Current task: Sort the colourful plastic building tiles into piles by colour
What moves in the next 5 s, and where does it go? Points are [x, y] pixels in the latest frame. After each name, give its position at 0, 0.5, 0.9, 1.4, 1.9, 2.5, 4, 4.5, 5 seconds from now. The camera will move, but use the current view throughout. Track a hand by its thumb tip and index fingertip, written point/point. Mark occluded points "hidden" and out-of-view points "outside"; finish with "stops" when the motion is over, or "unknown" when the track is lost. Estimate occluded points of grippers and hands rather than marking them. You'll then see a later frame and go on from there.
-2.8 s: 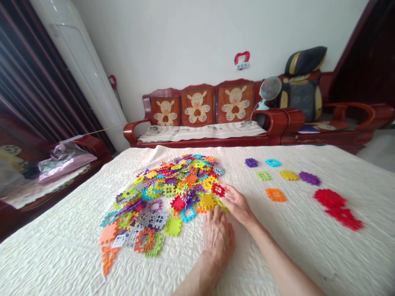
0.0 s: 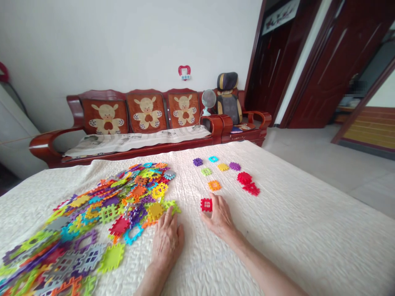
red window tile: [206, 205] [207, 204] [213, 200] [229, 194] [228, 196] [253, 187] hidden hidden hidden
left hand: [177, 224]/[178, 213] [178, 224]/[179, 214] [178, 224]/[179, 214] [178, 224]/[179, 215] [179, 224]/[178, 214] [179, 225]/[178, 215] [165, 224]/[168, 217] [154, 219]/[158, 217] [141, 224]/[147, 213]
right hand: [203, 211]/[208, 194] [207, 210]/[209, 194] [214, 206]/[214, 191] [229, 198]/[231, 185] [229, 201]/[232, 191] [252, 190]/[260, 182] [203, 211]/[199, 205] stops

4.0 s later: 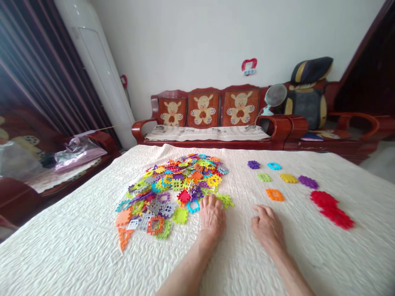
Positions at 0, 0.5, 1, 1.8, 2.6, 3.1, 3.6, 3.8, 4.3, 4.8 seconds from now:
left hand: [220, 211]/[223, 206] [210, 203]/[214, 203] [200, 202]/[205, 196] [189, 193]/[187, 185] [183, 185]/[181, 183] [183, 183]/[182, 185] [186, 183]/[186, 190] [186, 184]/[186, 193] [185, 182]/[183, 195] [192, 185]/[188, 199]

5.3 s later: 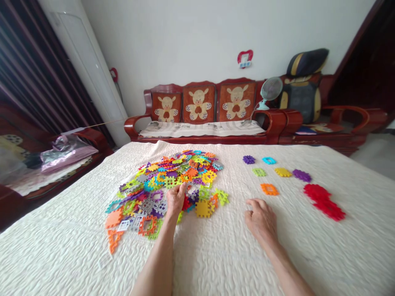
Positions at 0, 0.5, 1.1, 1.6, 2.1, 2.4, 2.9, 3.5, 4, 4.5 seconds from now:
grey open-frame tile: hidden [195, 186] [228, 205] [228, 207] [228, 209] [229, 209] [234, 212] [228, 217] [224, 221] [257, 210]
grey lattice tile: [160, 207] [160, 207] [160, 207] [159, 204] [187, 206] [207, 207] [229, 234] [226, 221] [228, 223] [264, 212]
left hand: [185, 183]/[180, 196] [198, 185]/[197, 195] [204, 191]/[206, 195] [167, 205]/[162, 204] [168, 199]/[170, 196] [204, 200]/[205, 198] [219, 231]/[213, 223] [220, 231]/[219, 220] [218, 230]/[218, 212] [218, 229]/[216, 212]
right hand: [252, 210]/[246, 202] [242, 206]/[238, 196] [229, 206]/[225, 202] [233, 212]/[225, 204] [230, 211]/[227, 198] [231, 209]/[228, 198] [237, 220]/[230, 202] [235, 227]/[223, 210] [233, 230]/[221, 213] [262, 221]/[252, 203]

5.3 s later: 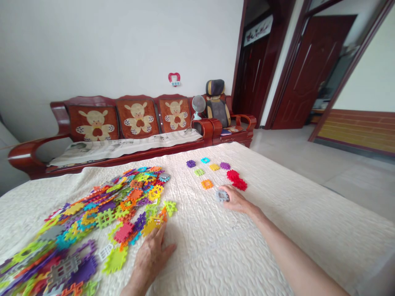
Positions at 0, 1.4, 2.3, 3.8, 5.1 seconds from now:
grey open-frame tile: [222, 196] [216, 192] [216, 190] [216, 186] [216, 186]
grey lattice tile: [222, 197] [216, 192] [216, 191] stops
left hand: [170, 243]/[167, 225] [170, 214]/[170, 215] [174, 212]/[177, 210] [159, 213]/[165, 207] [110, 188]/[107, 192]
right hand: [227, 202]/[219, 189] [215, 195]/[215, 186] [211, 192]/[218, 182] [188, 203]/[186, 198] [188, 203]/[185, 200]

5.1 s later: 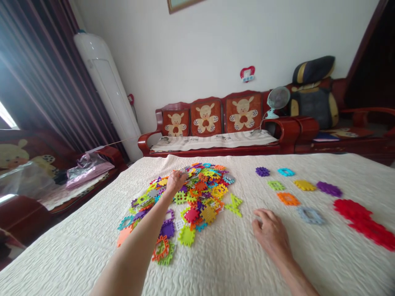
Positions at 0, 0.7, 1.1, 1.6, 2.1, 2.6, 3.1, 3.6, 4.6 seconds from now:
solid purple tile: hidden hidden hidden hidden [178, 188] [179, 190] [180, 189] [174, 188] [234, 219]
left hand: [186, 175]/[183, 177] [194, 196]/[191, 184] [180, 203]/[181, 192] [172, 195]/[172, 188] [182, 191]/[181, 187] [183, 196]/[185, 188] [186, 191]/[179, 193] [179, 180]/[176, 192] [233, 209]/[234, 223]
right hand: [259, 218]/[254, 213] [258, 218]/[254, 213] [258, 218]/[254, 214] [258, 218]/[254, 214] [258, 218]/[254, 213] [258, 218]/[253, 214] [258, 218]/[253, 213] [258, 218]/[254, 213] [229, 220]/[227, 210]

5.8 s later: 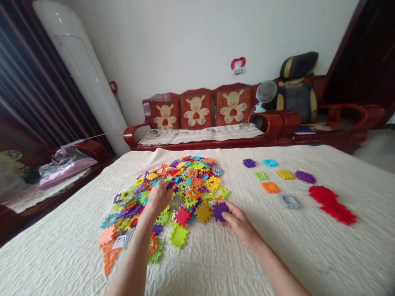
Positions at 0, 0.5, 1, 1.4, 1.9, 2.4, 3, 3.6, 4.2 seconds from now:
solid purple tile: [220, 211] [223, 207] [220, 208] [219, 209] [221, 205] [226, 203] [248, 183] [252, 157] [251, 160]
solid purple tile: [170, 186] [205, 201] [216, 207] [218, 207] [221, 204] [226, 202] [249, 183] [252, 156] [251, 159]
left hand: [172, 189]/[175, 188] [208, 209]/[211, 202] [215, 217]/[220, 204] [219, 210]/[223, 204] [223, 205]/[223, 200] [226, 202]/[224, 198] [231, 207]/[227, 200] [229, 208]/[229, 202] [230, 209]/[232, 203]
right hand: [222, 212]/[218, 201] [226, 205]/[224, 198] [223, 206]/[221, 198] [221, 207]/[220, 198] [220, 215]/[222, 196] [225, 214]/[226, 196] [245, 189]/[250, 181] [250, 161]/[254, 157] [247, 170]/[245, 166]

